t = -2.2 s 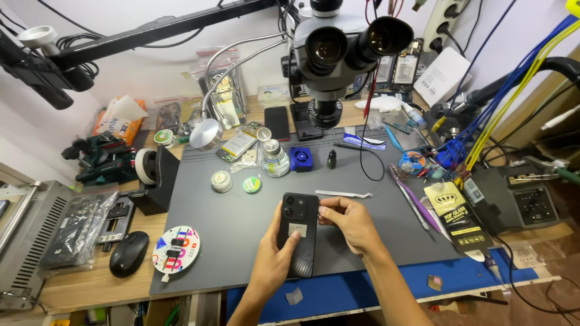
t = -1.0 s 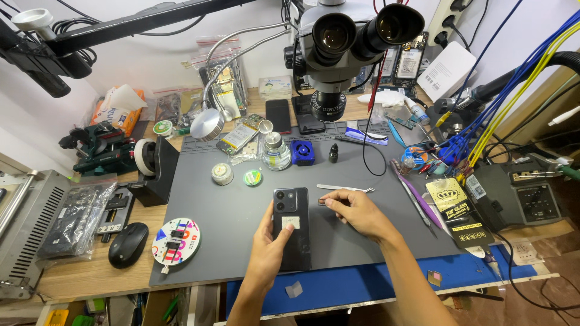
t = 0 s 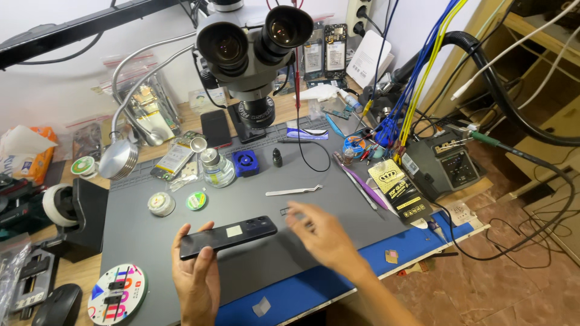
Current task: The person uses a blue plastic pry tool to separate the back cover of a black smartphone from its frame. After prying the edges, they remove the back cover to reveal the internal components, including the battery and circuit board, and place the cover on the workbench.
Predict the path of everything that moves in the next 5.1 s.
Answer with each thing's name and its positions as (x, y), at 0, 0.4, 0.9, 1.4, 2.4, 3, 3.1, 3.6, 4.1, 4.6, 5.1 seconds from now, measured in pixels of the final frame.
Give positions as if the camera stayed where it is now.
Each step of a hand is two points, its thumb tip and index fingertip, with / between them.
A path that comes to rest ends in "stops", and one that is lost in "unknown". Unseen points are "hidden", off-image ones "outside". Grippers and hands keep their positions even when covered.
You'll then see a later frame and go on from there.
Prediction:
small SIM card tray: (285, 211) (285, 211) (285, 211) (285, 211) (285, 211) (285, 211) (285, 211) (252, 198) stops
black and gold screen protector package: (399, 191) (408, 188) (428, 183) (362, 286) (356, 258) stops
blue and yellow square block: (246, 163) (246, 163) (246, 163) (246, 163) (246, 163) (246, 163) (246, 163) (246, 163) (244, 150) (245, 162) (248, 163)
grey precision screwdriver: hidden hidden (401, 181) (401, 181) (398, 173) (359, 196) stops
left hand: (207, 249)/(188, 228) (199, 249)/(189, 231) (200, 250)/(188, 235) (198, 248)/(188, 235) (201, 247)/(185, 232) (198, 237)/(182, 223) (193, 237)/(179, 223) (192, 241)/(180, 227) stops
right hand: (295, 216)/(292, 202) (417, 208)/(431, 197) (432, 193)/(432, 182) (396, 279)/(380, 269) (406, 188)/(407, 180) (308, 200)/(304, 196) (298, 204)/(294, 197) (257, 197)/(259, 201) (242, 162)/(238, 148) (255, 165)/(258, 159) (367, 185)/(364, 181)

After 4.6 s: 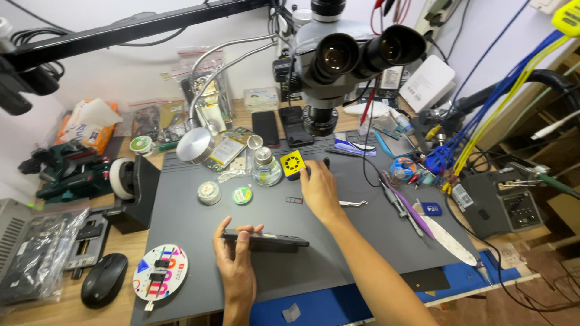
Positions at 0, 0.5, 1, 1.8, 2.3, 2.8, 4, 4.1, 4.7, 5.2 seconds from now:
blue pry tool with white tip: (430, 208) (428, 209) (426, 210) (379, 212) (385, 227) (376, 231) (379, 234) (379, 234) (356, 234) (315, 231)
right hand: (303, 169)/(305, 164) (418, 208)/(414, 204) (423, 215)/(431, 201) (374, 218)/(366, 206) (378, 223)/(376, 218) (374, 230)/(373, 235) (437, 209)/(442, 189) (444, 209)/(443, 197) (344, 239)/(343, 239) (304, 241)/(304, 239)

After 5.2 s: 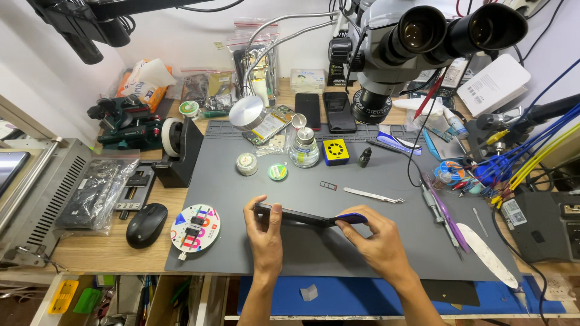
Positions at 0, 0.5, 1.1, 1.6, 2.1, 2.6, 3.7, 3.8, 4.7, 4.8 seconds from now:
blue pry tool with white tip: (351, 218) (349, 219) (341, 235) (346, 230) (339, 236) (336, 236) (348, 234) (349, 234) (340, 239) (336, 241)
left hand: (276, 207)/(268, 198) (276, 205)/(268, 199) (277, 208)/(269, 207) (278, 210)/(270, 209) (277, 208)/(267, 214) stops
right hand: (339, 225)/(339, 223) (338, 226)/(338, 222) (331, 232)/(329, 225) (337, 233)/(336, 230) (333, 229)/(330, 224) (330, 229)/(327, 222) (337, 233)/(333, 226) (337, 233)/(333, 227) (331, 230)/(328, 226) (329, 229)/(326, 225)

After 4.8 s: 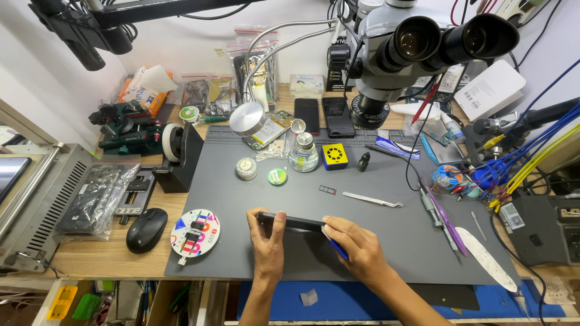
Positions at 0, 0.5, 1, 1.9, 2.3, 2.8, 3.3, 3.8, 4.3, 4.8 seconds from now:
black smartphone: (297, 224) (297, 223) (297, 222) (289, 221) (292, 223) (284, 223) (287, 222) (288, 222) (294, 223) (298, 223)
blue pry tool with white tip: (336, 245) (331, 243) (330, 233) (302, 238) (307, 231) (300, 236) (304, 236) (310, 233) (292, 241) (298, 235)
left hand: (280, 213)/(271, 221) (278, 213)/(269, 222) (278, 213)/(270, 218) (276, 214)/(269, 221) (277, 214)/(269, 217) (256, 216)/(269, 219) (257, 216)/(269, 220) (256, 217)/(270, 221) (258, 216)/(269, 222) (267, 219)/(276, 221)
right hand: (330, 234)/(326, 230) (324, 232)/(322, 229) (321, 231)/(318, 227) (301, 226)/(297, 223) (300, 229)/(297, 225) (291, 232)/(291, 227) (297, 232)/(294, 225) (302, 232)/(298, 226) (288, 226)/(286, 225) (292, 228)/(288, 225)

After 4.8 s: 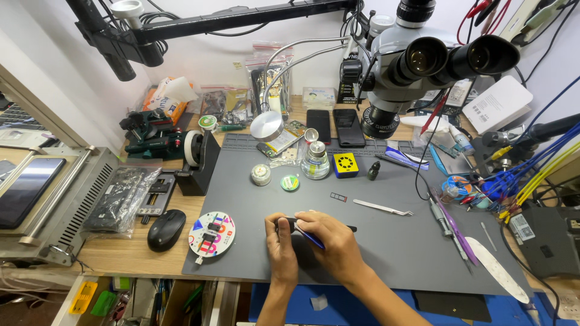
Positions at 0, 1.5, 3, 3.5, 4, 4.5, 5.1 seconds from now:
black smartphone: (310, 226) (324, 228) (337, 232) (337, 232) (339, 233) (339, 233) (345, 234)
blue pry tool with white tip: (311, 237) (372, 238) (383, 246) (382, 247) (386, 248) (377, 250) (396, 250)
left hand: (281, 222)/(289, 224) (340, 234)/(328, 218) (358, 236)/(339, 210) (362, 239)/(337, 212) (365, 240)/(342, 213) (354, 239)/(343, 213) (366, 242)/(340, 211)
right hand: (305, 230)/(301, 227) (349, 234)/(349, 231) (368, 246)/(367, 239) (366, 244)/(361, 236) (369, 247)/(367, 241) (364, 243)/(359, 236) (373, 242)/(374, 237)

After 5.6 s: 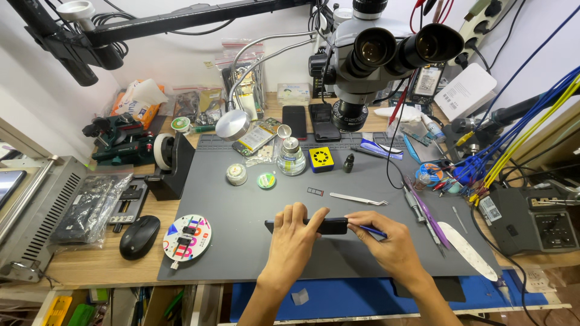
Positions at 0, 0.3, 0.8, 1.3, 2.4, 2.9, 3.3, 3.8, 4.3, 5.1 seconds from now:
black smartphone: (313, 225) (316, 228) (310, 227) (307, 227) (309, 229) (295, 227) (296, 226) (311, 229) (309, 229) (304, 233)
blue pry tool with white tip: (371, 231) (372, 230) (361, 226) (329, 237) (330, 232) (307, 232) (297, 230) (278, 237) (338, 200) (383, 203)
left hand: (311, 230)/(325, 209) (320, 233)/(320, 219) (300, 226)/(296, 223) (299, 227)/(294, 224) (301, 230)/(295, 224) (283, 230)/(287, 222) (285, 232)/(286, 224) (285, 243)/(283, 226) (287, 222)/(286, 228) (288, 210)/(282, 195)
right hand: (352, 229)/(349, 226) (354, 232)/(352, 228) (351, 230)/(345, 225) (333, 229)/(322, 224) (322, 232)/(321, 230) (301, 231)/(300, 228) (292, 227)/(291, 225) (291, 227)/(280, 225) (326, 207)/(327, 191) (335, 250)/(316, 242)

